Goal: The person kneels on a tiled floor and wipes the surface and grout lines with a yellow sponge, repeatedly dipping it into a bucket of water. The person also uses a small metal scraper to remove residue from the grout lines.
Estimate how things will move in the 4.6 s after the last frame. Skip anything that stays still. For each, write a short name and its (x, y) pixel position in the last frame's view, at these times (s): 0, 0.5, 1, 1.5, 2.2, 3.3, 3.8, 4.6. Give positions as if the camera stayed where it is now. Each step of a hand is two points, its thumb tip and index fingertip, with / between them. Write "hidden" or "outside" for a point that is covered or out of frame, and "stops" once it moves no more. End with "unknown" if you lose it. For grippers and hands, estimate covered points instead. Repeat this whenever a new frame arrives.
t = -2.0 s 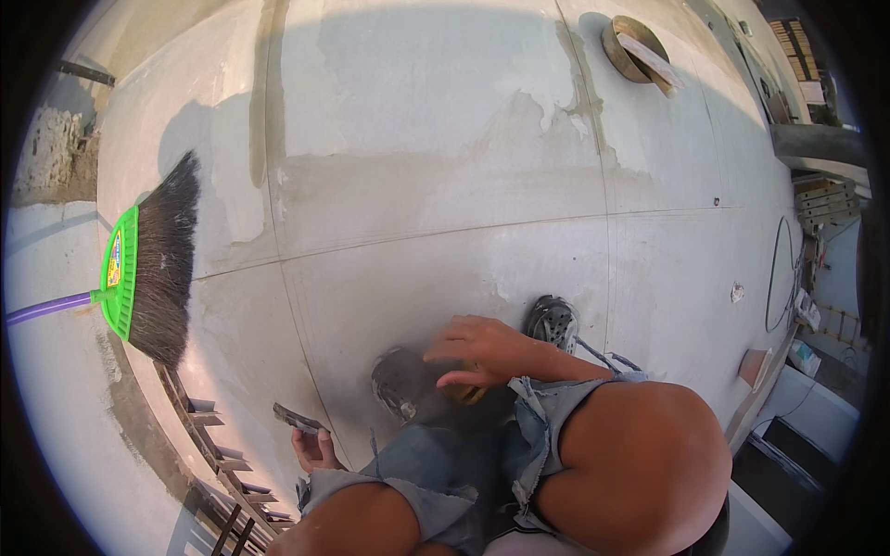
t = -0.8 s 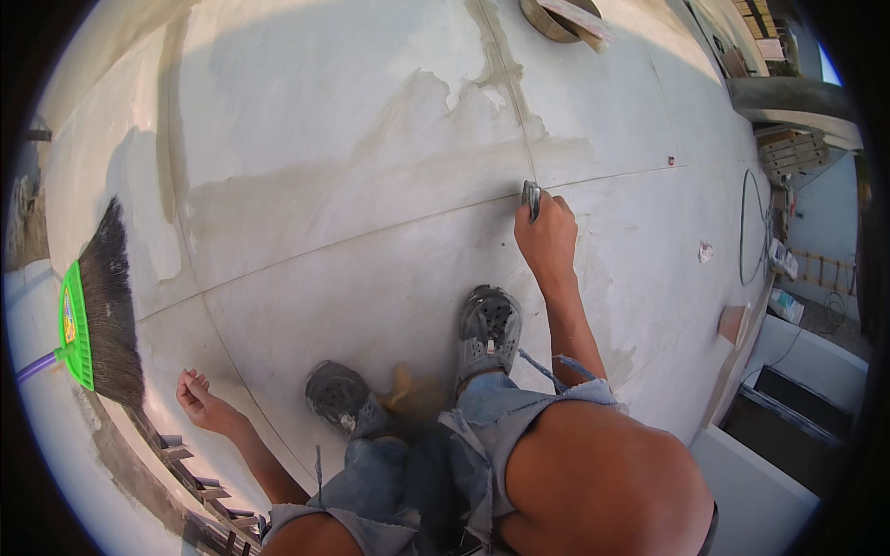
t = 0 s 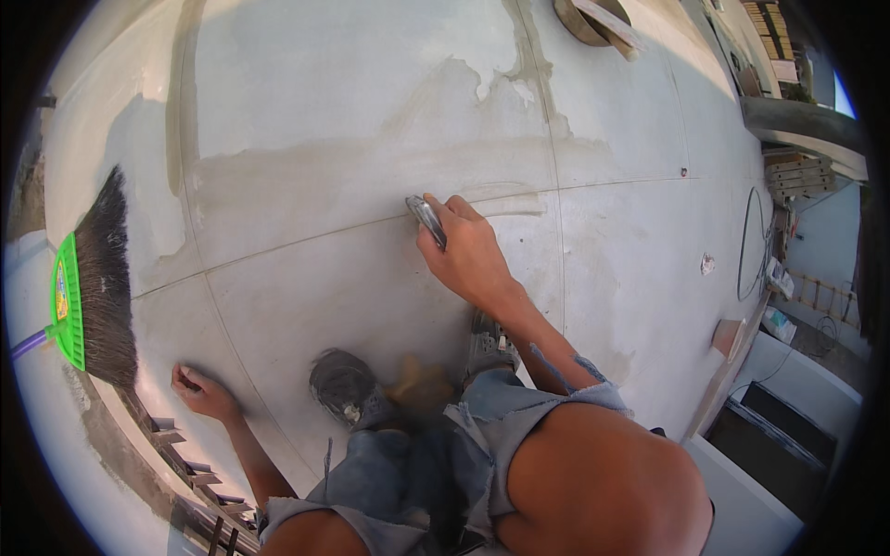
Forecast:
small metal scraper: (426, 220) (379, 232) (348, 243) (306, 259) (319, 256) (258, 238) (348, 200) (336, 221)
right hand: (435, 221)/(440, 193) (388, 241)/(393, 208) (362, 249)/(363, 214) (318, 274)/(315, 233) (325, 260)/(319, 233) (285, 231)/(268, 249) (373, 209)/(351, 224) (367, 219)/(339, 238)

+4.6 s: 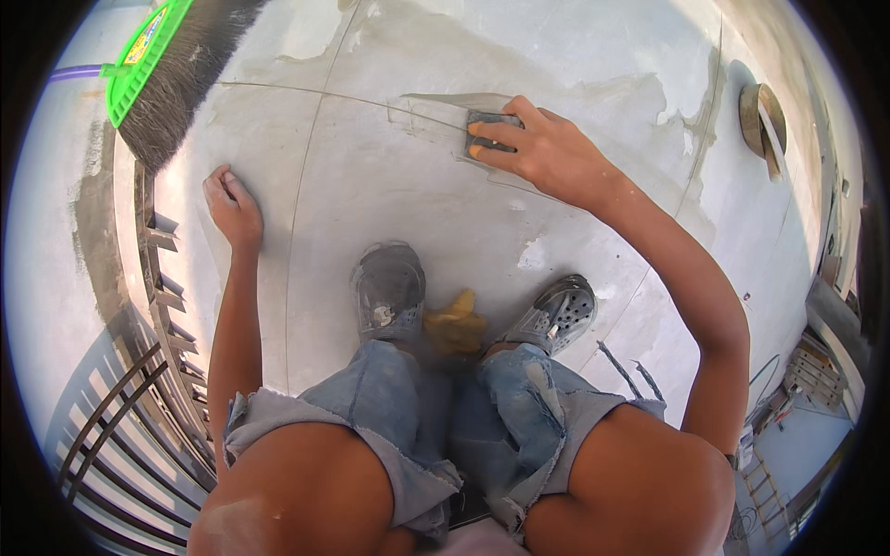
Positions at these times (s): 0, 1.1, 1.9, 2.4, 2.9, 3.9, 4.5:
small metal scraper: (491, 133) (378, 72) (358, 80) (325, 77) (386, 35) (355, 60) (382, 74)
left hand: (228, 174)/(226, 166) (238, 171)/(239, 162) (242, 171)/(240, 163) (246, 170)/(244, 162) (259, 170)/(254, 162) (255, 172)/(250, 163) (252, 174)/(249, 166)
right hand: (519, 151)/(484, 149) (411, 69)/(376, 83) (390, 87)/(353, 98) (358, 75)/(321, 86) (417, 11)/(374, 47) (381, 59)/(346, 70) (399, 76)/(368, 83)

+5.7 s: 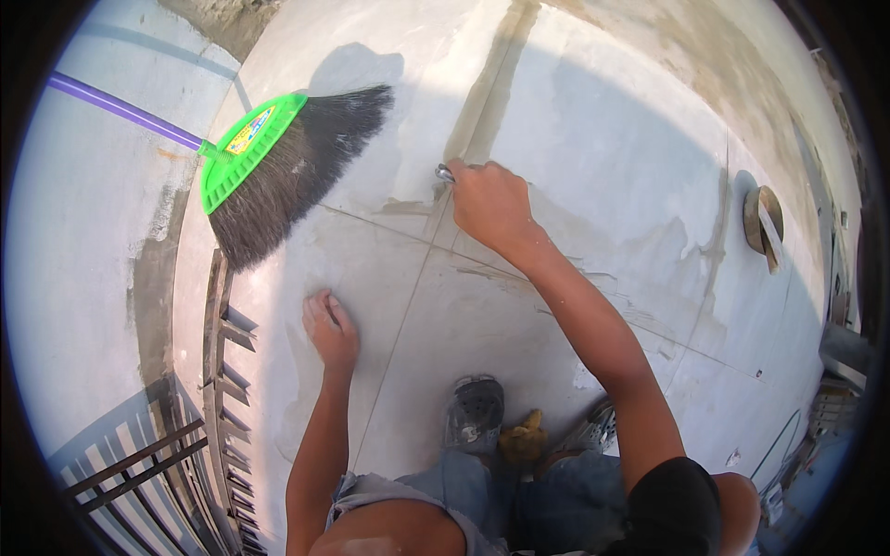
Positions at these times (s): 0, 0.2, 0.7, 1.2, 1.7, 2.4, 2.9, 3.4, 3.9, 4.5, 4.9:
small metal scraper: (446, 174) (487, 77) (438, 193) (408, 216) (410, 228) (470, 115) (478, 184) (464, 196) (465, 169) (466, 153) (501, 108)
left hand: (331, 300)/(328, 292) (335, 298)/(333, 289) (330, 297)/(328, 289) (332, 295)/(330, 287) (329, 295)/(326, 287) (330, 293)/(328, 284) (338, 261)/(331, 251) (388, 133)/(392, 116) (389, 137)/(391, 117) stops
right hand: (457, 207)/(453, 196) (498, 92)/(494, 85) (461, 207)/(451, 182) (426, 217)/(431, 197) (441, 229)/(432, 203) (484, 138)/(479, 136) (477, 195)/(473, 179) (483, 207)/(471, 173) (483, 178)/(466, 153) (478, 157)/(473, 133) (518, 123)/(504, 104)

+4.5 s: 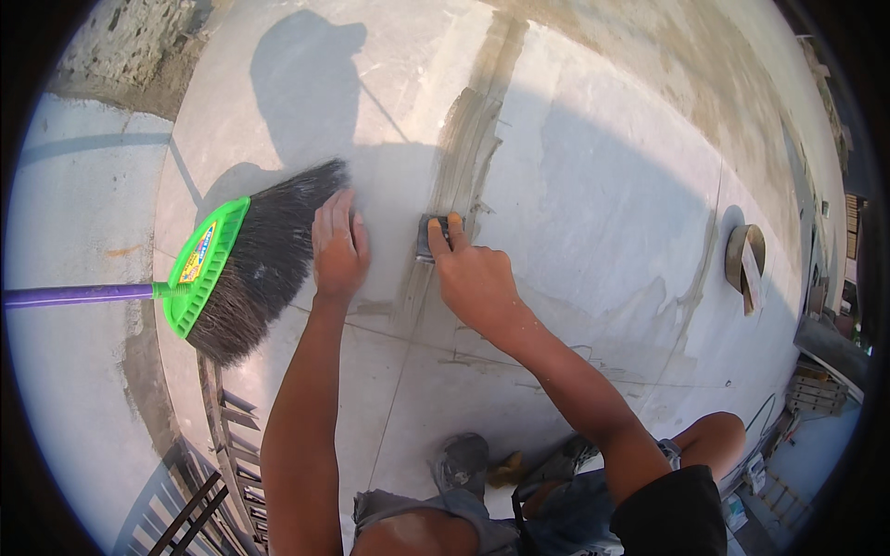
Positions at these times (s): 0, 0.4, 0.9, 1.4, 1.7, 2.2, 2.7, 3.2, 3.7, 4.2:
small metal scraper: (438, 236) (476, 176) (477, 100) (516, 29) (447, 267) (479, 96) (498, 43) (453, 206) (392, 354) (731, 376)
left hand: (352, 216)/(347, 191) (355, 217)/(351, 191) (359, 216)/(354, 191) (362, 213)/(358, 189) (358, 217)/(354, 194) (358, 217)/(355, 195) (357, 215)/(353, 193) (353, 211)/(351, 189) (328, 201)/(340, 174) (428, 375)/(432, 349)
right hand: (452, 242)/(445, 209) (495, 195)/(479, 169) (491, 134)/(484, 103) (510, 46)/(510, 41) (468, 272)/(446, 245) (506, 119)/(491, 90) (504, 55)/(504, 47) (466, 216)/(458, 199) (419, 355)/(413, 340) (726, 387)/(725, 378)

